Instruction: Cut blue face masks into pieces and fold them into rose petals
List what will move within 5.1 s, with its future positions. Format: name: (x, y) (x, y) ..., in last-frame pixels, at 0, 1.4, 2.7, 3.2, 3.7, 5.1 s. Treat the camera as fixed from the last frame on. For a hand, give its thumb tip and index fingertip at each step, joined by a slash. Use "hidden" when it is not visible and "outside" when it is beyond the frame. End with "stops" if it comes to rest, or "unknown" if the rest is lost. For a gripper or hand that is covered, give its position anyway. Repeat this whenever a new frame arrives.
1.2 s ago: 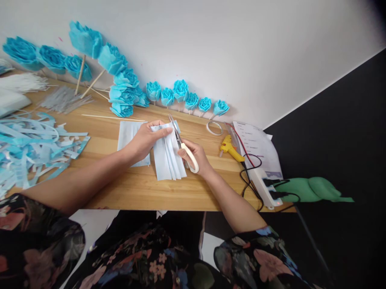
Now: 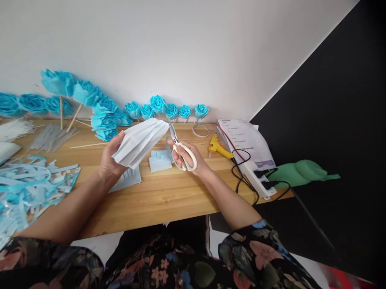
white-handled scissors: (179, 147) (178, 147) (170, 157) (172, 156) (172, 159) (196, 138)
pale blue pleated face mask: hidden (139, 121) (120, 135) (129, 139) (116, 134) (159, 138)
right hand: (175, 145)/(167, 144) (175, 148)/(166, 142) (165, 162)/(157, 155) (165, 159)/(158, 154) (171, 165)/(159, 159) (185, 139)/(188, 130)

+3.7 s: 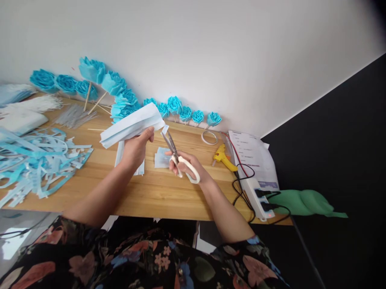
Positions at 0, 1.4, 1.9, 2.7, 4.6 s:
white-handled scissors: (179, 159) (204, 144) (207, 145) (201, 146) (188, 156)
pale blue pleated face mask: (133, 125) (170, 136) (177, 133) (172, 137) hidden
left hand: (155, 128)/(148, 139) (158, 128)/(154, 126) (148, 125)/(174, 125) (157, 129)/(159, 125) unknown
right hand: (176, 165)/(165, 156) (194, 143)/(198, 134) (200, 141)/(203, 135) (194, 143)/(198, 138) (187, 161)/(175, 150)

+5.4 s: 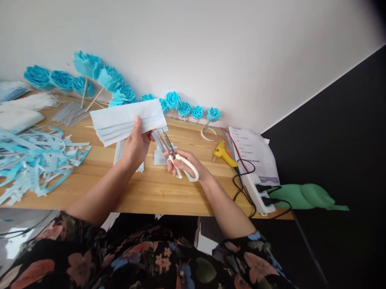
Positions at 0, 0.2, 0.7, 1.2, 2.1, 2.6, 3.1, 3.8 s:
white-handled scissors: (176, 158) (176, 158) (178, 153) (187, 148) (178, 155) (179, 153) (180, 151) (182, 151)
pale blue pleated face mask: (128, 121) (131, 121) (138, 119) (131, 125) (130, 122) (136, 124) (139, 125) (142, 127)
left hand: (138, 116)/(150, 114) (140, 115)/(149, 109) (141, 112)/(156, 110) (136, 119)/(144, 115) (143, 117)/(151, 113) (152, 120)/(158, 127) unknown
right hand: (173, 160)/(163, 157) (174, 162)/(163, 157) (170, 154)/(166, 149) (179, 144)/(175, 141) (176, 155)/(166, 156) (176, 155)/(166, 153) (171, 155)/(168, 147) (172, 155)/(168, 146)

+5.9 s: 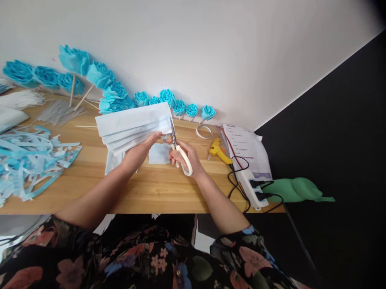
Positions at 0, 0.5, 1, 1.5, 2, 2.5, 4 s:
left hand: (160, 130)/(162, 136) (161, 130)/(164, 136) (159, 132)/(162, 135) (158, 133)/(161, 134) (158, 130)/(162, 132) (156, 129)/(157, 130) (160, 132)/(161, 142)

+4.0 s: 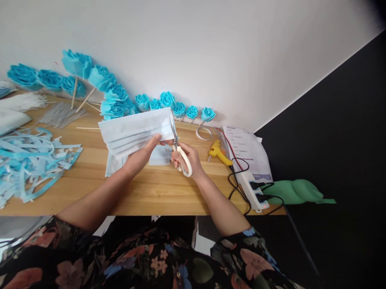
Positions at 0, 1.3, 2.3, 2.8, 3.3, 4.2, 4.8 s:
pale blue pleated face mask: (136, 131) (143, 134) (141, 133) (147, 135) hidden hidden (142, 123)
left hand: (160, 133)/(162, 144) (164, 138)/(159, 153) (155, 131)/(166, 150) (159, 135)/(162, 157) unknown
right hand: (170, 151)/(166, 145) (173, 150)/(171, 150) (174, 150)/(172, 150) (177, 149)/(173, 148) (176, 148)/(173, 148) (173, 147)/(170, 139) (169, 150)/(165, 141)

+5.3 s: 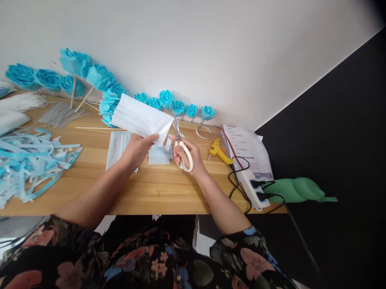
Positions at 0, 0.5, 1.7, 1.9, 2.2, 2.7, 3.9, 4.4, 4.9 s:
white-handled scissors: (181, 145) (186, 142) (184, 143) (185, 142) (185, 143) (188, 140) (184, 144) (184, 142) (181, 145)
pale blue pleated face mask: (142, 119) (143, 113) (152, 126) (156, 131) (146, 114) (151, 117) (148, 124) (148, 121) (141, 122)
left hand: (161, 134)/(159, 126) (161, 133)/(158, 137) (169, 139)/(165, 141) (173, 145)/(168, 143) (161, 133)/(160, 133) (168, 138)/(161, 146) (157, 129)/(158, 120) (162, 136)/(159, 129) (144, 118)/(144, 117)
right hand: (173, 145)/(169, 137) (181, 139)/(174, 133) (180, 140)/(173, 136) (182, 138)/(174, 136) (181, 139)/(173, 135) (185, 136)/(178, 134) (180, 142)/(172, 137) (181, 139)/(174, 135) (171, 149)/(168, 139)

